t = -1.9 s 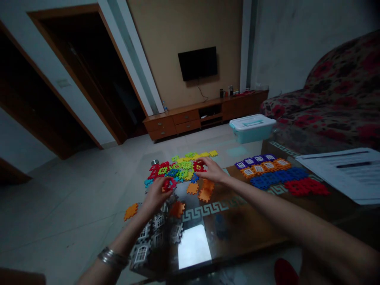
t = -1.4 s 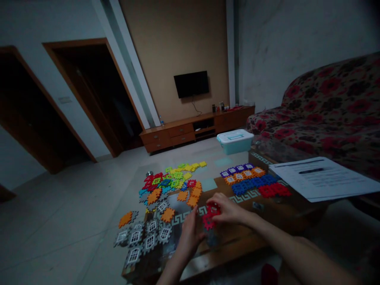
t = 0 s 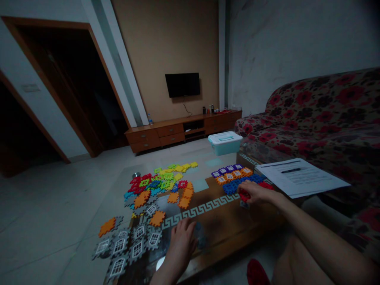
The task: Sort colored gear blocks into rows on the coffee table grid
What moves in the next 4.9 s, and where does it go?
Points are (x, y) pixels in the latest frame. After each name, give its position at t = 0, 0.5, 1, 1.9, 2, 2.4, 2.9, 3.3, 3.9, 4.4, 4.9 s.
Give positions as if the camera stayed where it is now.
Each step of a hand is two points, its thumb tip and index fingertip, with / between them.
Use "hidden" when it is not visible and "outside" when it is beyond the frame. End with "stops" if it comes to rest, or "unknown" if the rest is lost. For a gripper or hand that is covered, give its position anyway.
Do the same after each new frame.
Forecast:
red window gear block: (183, 184) (183, 184) (183, 185) (185, 186) (189, 185) (191, 203) (207, 190) (206, 216) (216, 220) (234, 202) (234, 199)
red gear block: hidden hidden hidden (147, 195) (146, 196) (165, 199) (192, 204) (202, 224) (216, 224) (234, 206) (234, 203)
left hand: (191, 242)/(197, 225) (186, 224)/(189, 212) (147, 190)/(142, 189) (145, 198)/(146, 199) (143, 198)/(144, 197) (151, 192)/(143, 194) (188, 212)/(189, 199) (194, 240)/(194, 216) (192, 240)/(195, 215) stops
right hand: (249, 201)/(241, 196) (227, 198)/(222, 194) (183, 191)/(181, 183) (182, 192)/(179, 183) (186, 192)/(183, 182) (186, 214)/(182, 200) (201, 198)/(198, 187) (207, 225)/(201, 215) (222, 230)/(213, 219) (239, 209)/(231, 202) (238, 204)/(231, 199)

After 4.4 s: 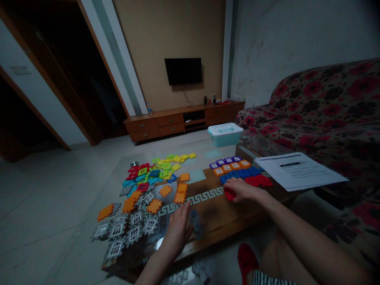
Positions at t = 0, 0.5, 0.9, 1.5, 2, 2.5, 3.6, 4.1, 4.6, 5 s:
orange gear block: (154, 207) (154, 207) (154, 207) (161, 204) (167, 204) (174, 207) (176, 220) (178, 213) (180, 221) (220, 211)
orange gear block: (166, 191) (166, 191) (166, 191) (166, 191) (166, 191) (166, 191) (170, 191) (168, 196) (166, 196) (183, 193)
orange gear block: (180, 197) (180, 197) (180, 197) (178, 199) (175, 195) hidden (177, 217) (178, 212) (181, 218) (220, 209)
left hand: (187, 228)/(190, 202) (187, 229)/(191, 204) (186, 229)/(193, 209) (159, 208)/(158, 205) (164, 209)/(166, 205) (171, 213)/(173, 208) (168, 196)/(167, 194) (166, 200)/(166, 194) (166, 199)/(165, 194) (197, 204)/(200, 195)
right hand: (234, 199)/(226, 193) (234, 195)/(226, 190) (232, 194)/(225, 189) (178, 208)/(180, 200) (175, 195)/(176, 197) (187, 190)/(188, 193) (177, 229)/(174, 214) (179, 223)/(174, 212) (183, 230)/(179, 217) (223, 221)/(217, 209)

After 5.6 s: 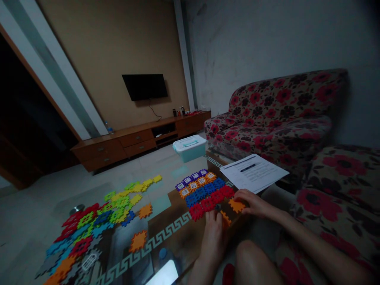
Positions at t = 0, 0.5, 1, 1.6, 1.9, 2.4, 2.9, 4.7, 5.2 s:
orange gear block: (226, 218) (228, 209) (226, 214) stops
orange gear block: (138, 241) (138, 241) (138, 241) (104, 274) (130, 257) (212, 225) stops
orange gear block: (145, 211) (145, 211) (145, 211) (145, 211) (145, 211) (140, 219) (143, 242) (212, 223) (212, 223)
orange gear block: (56, 277) (56, 277) (56, 277) hidden hidden hidden hidden hidden (191, 241)
orange gear block: (68, 263) (68, 263) (68, 263) (69, 274) (75, 269) (79, 266) (81, 268) hidden (193, 238)
left hand: (220, 235)/(225, 222) (227, 220)/(231, 216) (176, 225)/(179, 214) (67, 281)/(58, 282) (64, 265)/(51, 274) (81, 265)/(67, 268) (80, 267)/(70, 269) (95, 245)/(98, 239) (191, 259)/(190, 231)
right hand: (241, 213)/(234, 203) (241, 209)/(237, 203) (228, 209)/(225, 203) (143, 256)/(141, 251) (154, 244)/(146, 244) (149, 224)/(142, 223) (153, 246)/(147, 238) (170, 245)/(162, 243) (191, 225)/(185, 226)

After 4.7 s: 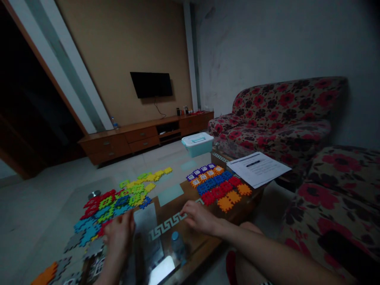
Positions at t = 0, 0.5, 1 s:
orange gear block: hidden (204, 221) (192, 227)
left hand: (120, 220)/(121, 217) (205, 236)/(203, 213) (190, 239)/(191, 226)
right hand: (188, 222)/(181, 220) (204, 207)/(199, 208) (208, 230)/(196, 216)

